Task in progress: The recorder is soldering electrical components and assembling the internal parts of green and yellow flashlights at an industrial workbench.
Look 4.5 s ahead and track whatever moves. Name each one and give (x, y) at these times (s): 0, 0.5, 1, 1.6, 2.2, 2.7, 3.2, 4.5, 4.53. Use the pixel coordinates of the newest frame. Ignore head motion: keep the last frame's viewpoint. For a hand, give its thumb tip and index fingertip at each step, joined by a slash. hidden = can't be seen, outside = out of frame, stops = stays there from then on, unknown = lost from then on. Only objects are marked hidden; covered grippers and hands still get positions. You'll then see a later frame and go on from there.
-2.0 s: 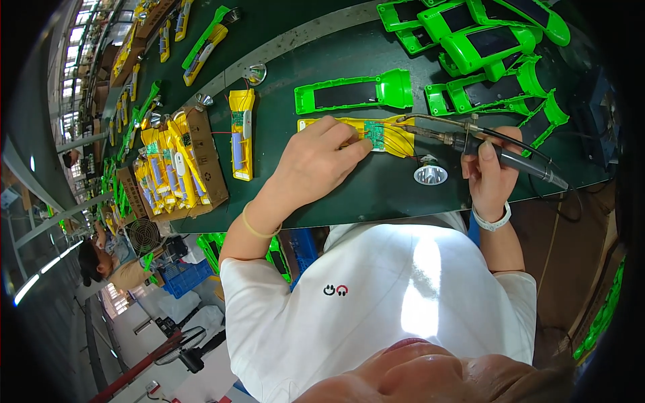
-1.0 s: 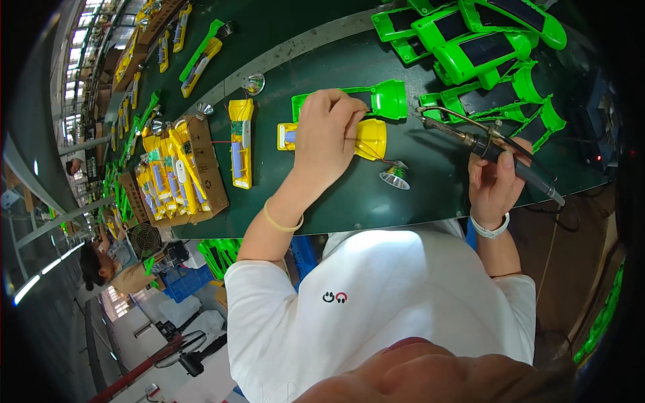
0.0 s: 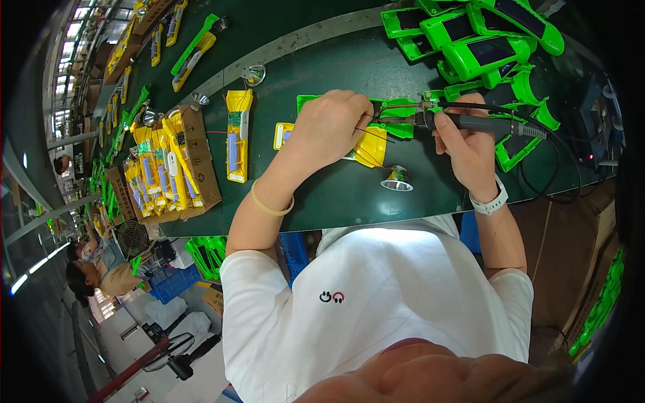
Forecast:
soldering iron: (464, 122) (466, 109) (463, 127) (432, 135) (419, 132) (455, 148) (419, 138) (517, 191) (509, 184)
green flashlight shell: (365, 113) (366, 114) (372, 131) (359, 128) (352, 125) (368, 130) hidden (365, 131) (365, 131)
yellow flashlight body with reflector: (341, 143) (342, 142) (346, 160) (334, 155) stops
green flashlight shell: (526, 138) (526, 138) (526, 138) (526, 138) (526, 138) (526, 138) (526, 138) (526, 138) (508, 131)
left hand: (362, 119)/(363, 118) (361, 121)/(361, 119) (369, 139)/(370, 131) (320, 125)/(324, 119) stops
right hand: (439, 117)/(450, 107) (442, 101)/(452, 88) (442, 123)/(452, 109) (411, 136)/(430, 118) (391, 134)/(407, 121) (438, 144)/(451, 131) (386, 138)/(401, 126) (505, 200)/(517, 170) (497, 197)/(508, 162)

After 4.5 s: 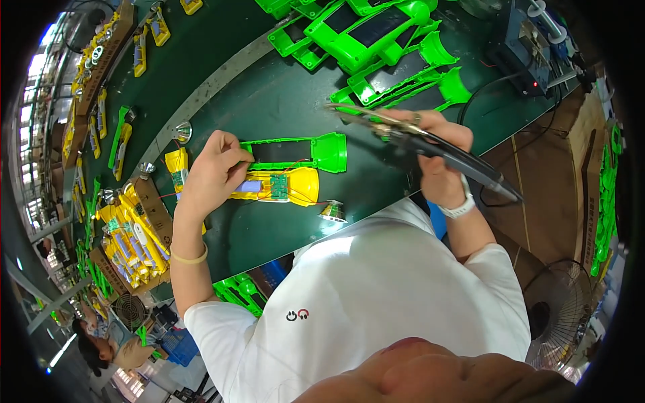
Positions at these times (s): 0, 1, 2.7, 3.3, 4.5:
soldering iron: (441, 150) (410, 141) (366, 92) (386, 102) (396, 148)
green flashlight shell: (292, 152) (301, 177) (137, 106) stops
yellow flashlight body with reflector: (267, 185) (274, 204) (135, 126) stops
green flashlight shell: (421, 99) (394, 115) (276, 132) stops
yellow flashlight body with reflector: hidden hidden (238, 157) (289, 173) (292, 173)
left hand: (244, 169)/(248, 161) (268, 209)/(260, 188) (195, 162)/(198, 127) (263, 208)/(245, 170) (294, 184)/(289, 178)
right hand: (432, 169)/(434, 129) (418, 165)/(399, 122) (377, 98)/(368, 75) (407, 110)/(398, 84) (369, 153)/(379, 140)

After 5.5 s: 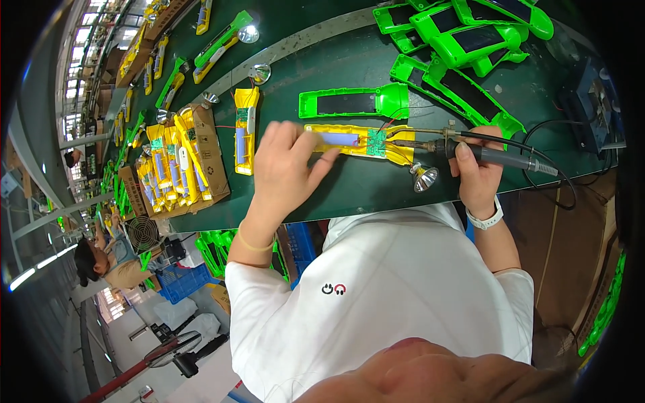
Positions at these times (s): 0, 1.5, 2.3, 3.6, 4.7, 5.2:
soldering iron: (476, 153) (468, 151) (474, 150) (467, 153) (507, 140) (505, 134)
left hand: (329, 150)/(321, 138) (362, 151)/(361, 145) (347, 168)/(345, 162) (351, 160)/(370, 148) (378, 112)/(374, 95) (389, 136)/(377, 96)
right hand: (456, 147)/(468, 136) (443, 148)/(454, 136) (454, 148)/(467, 135) (445, 151)/(456, 140) (528, 148)/(523, 133) (522, 137)/(518, 124)

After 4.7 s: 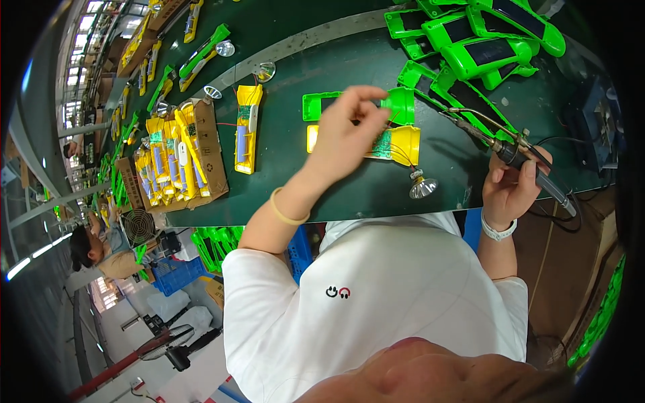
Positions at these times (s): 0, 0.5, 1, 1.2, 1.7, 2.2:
soldering iron: (512, 156) (510, 150) (495, 150) (487, 147) (470, 140) (469, 145)
green flashlight shell: (358, 106) (358, 106) (365, 103) (369, 118) stops
yellow flashlight body with reflector: (367, 142) (367, 142) (348, 134) (348, 147) stops
left hand: (386, 119)/(382, 100) (396, 144)/(386, 102) (372, 120)/(375, 114) (372, 130)/(375, 125) (368, 132)/(373, 128) (369, 134)/(374, 128)
right hand: (532, 166)/(528, 150) (527, 155)/(524, 141) (488, 142)/(497, 133) (472, 143)/(485, 131) (444, 140)/(458, 127) (447, 143)/(461, 129)

